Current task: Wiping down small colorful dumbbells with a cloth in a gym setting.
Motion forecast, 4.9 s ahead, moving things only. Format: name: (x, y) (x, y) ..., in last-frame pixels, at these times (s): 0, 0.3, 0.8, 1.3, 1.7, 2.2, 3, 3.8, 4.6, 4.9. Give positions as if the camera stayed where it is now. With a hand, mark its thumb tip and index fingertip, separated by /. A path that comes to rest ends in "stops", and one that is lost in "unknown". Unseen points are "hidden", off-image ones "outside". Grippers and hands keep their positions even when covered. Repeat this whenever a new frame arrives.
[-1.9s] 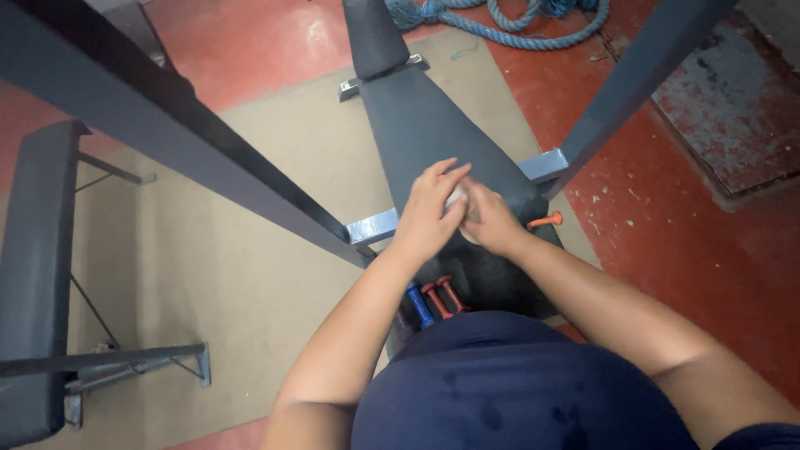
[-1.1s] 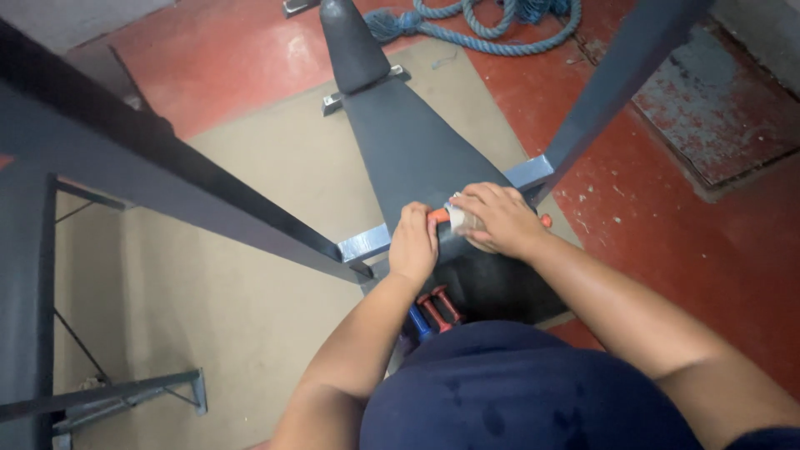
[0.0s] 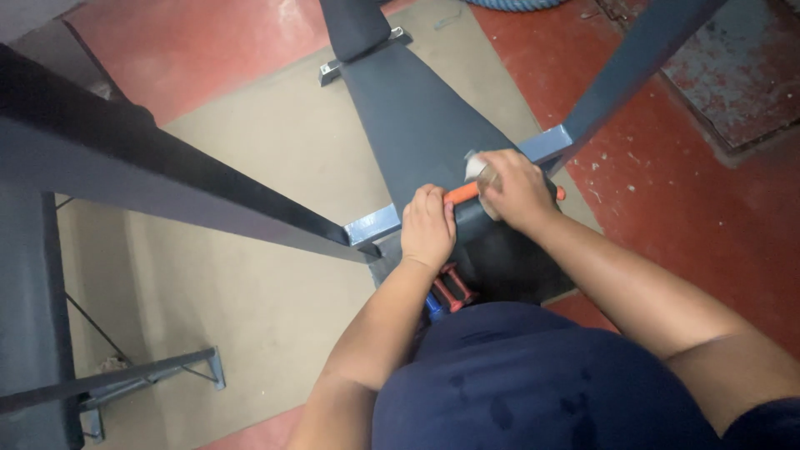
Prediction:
orange dumbbell: (461, 194) (456, 191) (457, 207) (462, 193) (488, 171) (523, 207) (519, 248) (494, 250) stops
beige and black cloth: (485, 183) (485, 181) (488, 200) (482, 190) (505, 189) (553, 231) (537, 272) (561, 272) (634, 178) (624, 184)
left hand: (450, 204)/(443, 191) (453, 204)/(432, 173) (456, 216)/(445, 189) (462, 213)/(436, 178) (466, 216)/(445, 174) (532, 210)/(502, 186) (516, 303)/(501, 282) (555, 276)/(544, 265) (566, 193)/(556, 170) (574, 198)/(562, 190)
right hand: (480, 182)/(483, 157) (481, 179)/(476, 157) (487, 223)/(463, 188) (484, 201)/(466, 181) (490, 185)/(489, 171) (533, 221)/(517, 214) (527, 268)/(521, 252) (567, 259)/(560, 248) (659, 154)/(623, 163) (649, 163)/(617, 170)

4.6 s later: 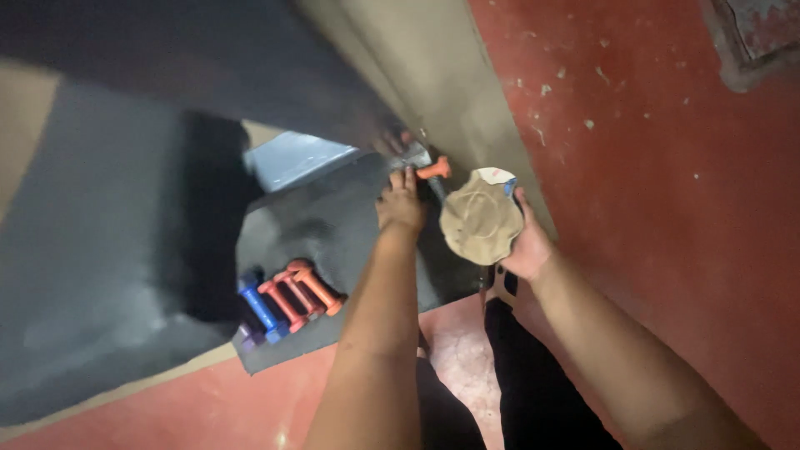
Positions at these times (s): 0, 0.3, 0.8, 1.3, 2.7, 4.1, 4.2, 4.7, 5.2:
slim orange dumbbell: (429, 172) (427, 185) (450, 286) outside outside (397, 324) (398, 313) (353, 273) (336, 305)
beige and black cloth: (481, 219) (470, 221) (433, 333) outside outside (404, 342) (404, 327) (401, 318) (381, 336)
left hand: (418, 198)/(408, 161) (426, 209)/(413, 194) (413, 426)/(421, 384) outside unknown
right hand: (521, 187)/(475, 187) (509, 194)/(470, 192) (443, 336)/(442, 302) outside outside (407, 347)/(396, 309) (408, 332)/(396, 300) (401, 321)/(386, 294) (378, 337)/(381, 296)

